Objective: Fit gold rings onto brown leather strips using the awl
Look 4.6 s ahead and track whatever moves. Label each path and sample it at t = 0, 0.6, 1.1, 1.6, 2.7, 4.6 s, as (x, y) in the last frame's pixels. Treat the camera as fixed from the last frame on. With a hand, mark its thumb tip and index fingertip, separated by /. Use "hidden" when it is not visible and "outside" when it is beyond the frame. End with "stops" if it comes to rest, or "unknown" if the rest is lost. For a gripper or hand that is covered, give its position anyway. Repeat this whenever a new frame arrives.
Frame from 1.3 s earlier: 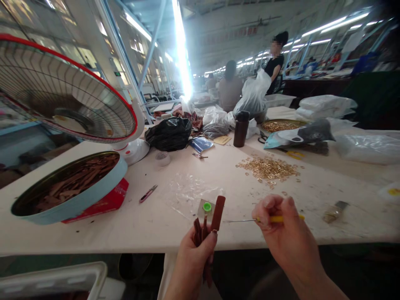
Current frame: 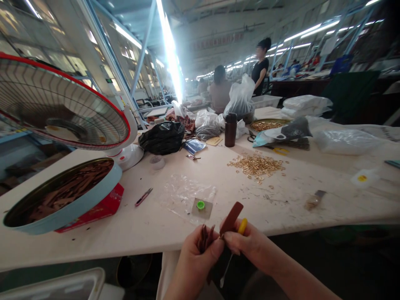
yellow-handled awl: (238, 237) (229, 233) (236, 236) (234, 237) (241, 237) (229, 234)
brown leather strip: (231, 218) (221, 217) (224, 220) (224, 222) (228, 221) (216, 222)
left hand: (223, 239)/(216, 244) (215, 232)/(211, 239) (215, 234)/(214, 240) (218, 235)/(215, 242) (219, 236)/(220, 242) (208, 233)/(207, 234)
right hand: (224, 239)/(227, 244) (212, 228)/(218, 239) (216, 226)/(222, 239) (213, 235)/(215, 243) (221, 228)/(227, 239) (207, 236)/(208, 240)

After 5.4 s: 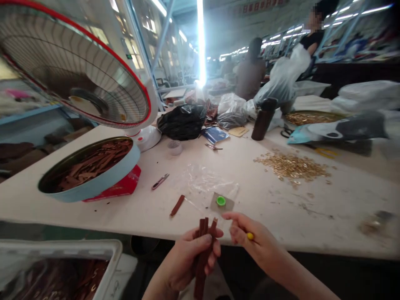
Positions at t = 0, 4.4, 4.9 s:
yellow-handled awl: (249, 236) (291, 279) (287, 269)
brown leather strip: hidden (236, 219) (241, 227)
right hand: (231, 229)/(224, 226) (274, 249)/(272, 256) (252, 258)/(263, 264)

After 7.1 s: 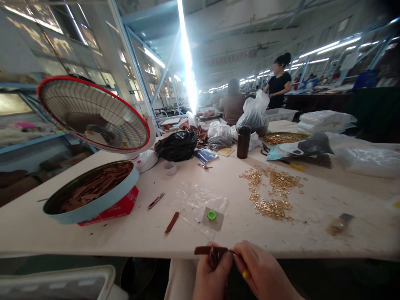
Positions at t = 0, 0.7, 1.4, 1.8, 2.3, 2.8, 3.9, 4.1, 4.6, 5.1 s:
yellow-handled awl: (245, 274) (253, 283) (250, 259) (252, 256) (259, 268) (250, 258) (225, 203) (226, 204) (234, 201) (253, 219)
bunch of brown leather strips: hidden (209, 276) (223, 269) (224, 263) (225, 273) (217, 260) (192, 234) (192, 234) (195, 234) (206, 243)
brown leather strip: (211, 251) (207, 244) (229, 245) (236, 240) (245, 241) (239, 240) (202, 215) (202, 215) (204, 214) (219, 215)
small gold ring: hidden (226, 268) hidden hidden hidden hidden hidden hidden hidden (216, 228)
right hand: (238, 257)/(235, 265) (230, 269)/(231, 275) (232, 254)/(232, 255) (234, 248)/(234, 254) (239, 253)/(233, 259) (231, 248)/(229, 252) (218, 196)/(218, 206) (219, 196)/(218, 206) (233, 191)/(228, 200) (257, 201)/(249, 215)

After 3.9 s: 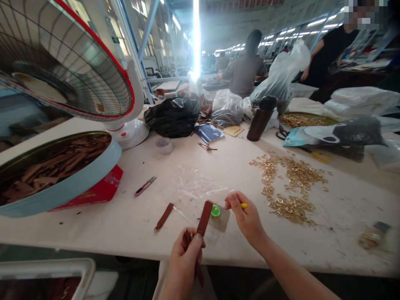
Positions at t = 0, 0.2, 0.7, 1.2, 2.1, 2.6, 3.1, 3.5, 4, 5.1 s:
yellow-handled awl: (239, 206) (241, 207) (260, 210) (331, 281) (304, 299) outside outside outside outside outside
bunch of brown leather strips: (191, 247) (190, 245) (195, 248) (219, 289) (236, 299) outside outside (137, 232) (160, 232) hidden
brown leather strip: (204, 218) (204, 217) (209, 218) (238, 234) (263, 260) (265, 278) (267, 297) (154, 217) stops
small gold ring: hidden hidden hidden (233, 260) hidden hidden hidden hidden hidden (147, 229)
left hand: (201, 232)/(201, 244) (200, 230)/(200, 243) (207, 232)/(206, 245) (239, 270)/(234, 280) (261, 292)/outside unknown
right hand: (231, 195)/(228, 207) (232, 196)/(229, 208) (260, 195)/(248, 205) (347, 248)/(315, 266) (274, 280)/(260, 288) unknown

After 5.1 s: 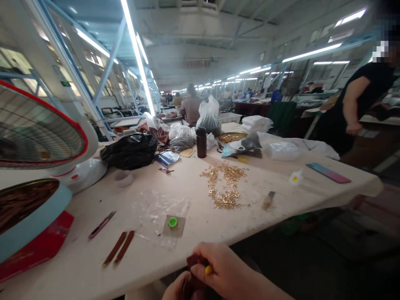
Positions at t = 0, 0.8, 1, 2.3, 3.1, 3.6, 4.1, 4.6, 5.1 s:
yellow-handled awl: (208, 271) (220, 205) (221, 208) (214, 251) (203, 259) (206, 272) (211, 279) (211, 261) (199, 252)
bunch of brown leather strips: hidden hidden (167, 271) (166, 266) (167, 267) (165, 273) (176, 291) (182, 279) (173, 273)
brown leather strip: (195, 261) (177, 263) (173, 264) (169, 255) (166, 256) (164, 260) (183, 265) (201, 259) (192, 239)
small gold ring: hidden hidden hidden (195, 256) (187, 256) (186, 267) hidden hidden hidden
right hand: (197, 266)/(192, 267) (217, 207)/(219, 207) (218, 209)/(218, 211) (191, 257)/(196, 261) (188, 254)/(193, 266) (188, 271)/(191, 278) (190, 286)/(197, 291) (191, 267)/(201, 266) (182, 251)/(187, 259)

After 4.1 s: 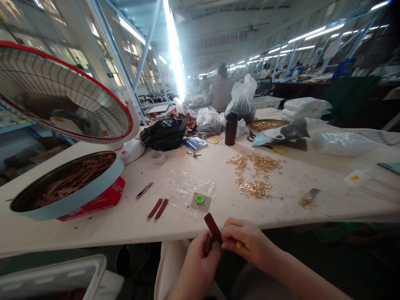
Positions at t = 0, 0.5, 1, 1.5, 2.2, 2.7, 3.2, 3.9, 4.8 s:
yellow-handled awl: (239, 245) (240, 231) (229, 223) (225, 196) (212, 185) (220, 185) (231, 197) (231, 221) (212, 214)
bunch of brown leather strips: (208, 245) (212, 239) (204, 232) (189, 223) (179, 213) (180, 213) (190, 222) (196, 231) (162, 221)
brown leather strip: (213, 228) (230, 228) (221, 212) (204, 208) (189, 198) (191, 197) (205, 200) (216, 211) (180, 203)
left hand: (223, 242)/(225, 246) (225, 238)/(228, 239) (218, 225)/(218, 232) (200, 217)/(198, 225) (187, 206)/(186, 213) (191, 205)/(190, 213) (203, 213)/(202, 223) (211, 225)/(208, 233) (171, 215)/(170, 220)
right hand: (220, 244)/(225, 250) (221, 231)/(230, 234) (213, 217)/(216, 226) (223, 182)/(220, 196) (208, 177)/(207, 187) (220, 174)/(215, 185) (236, 180)/(229, 194) (215, 212)/(217, 226) (198, 211)/(197, 212)

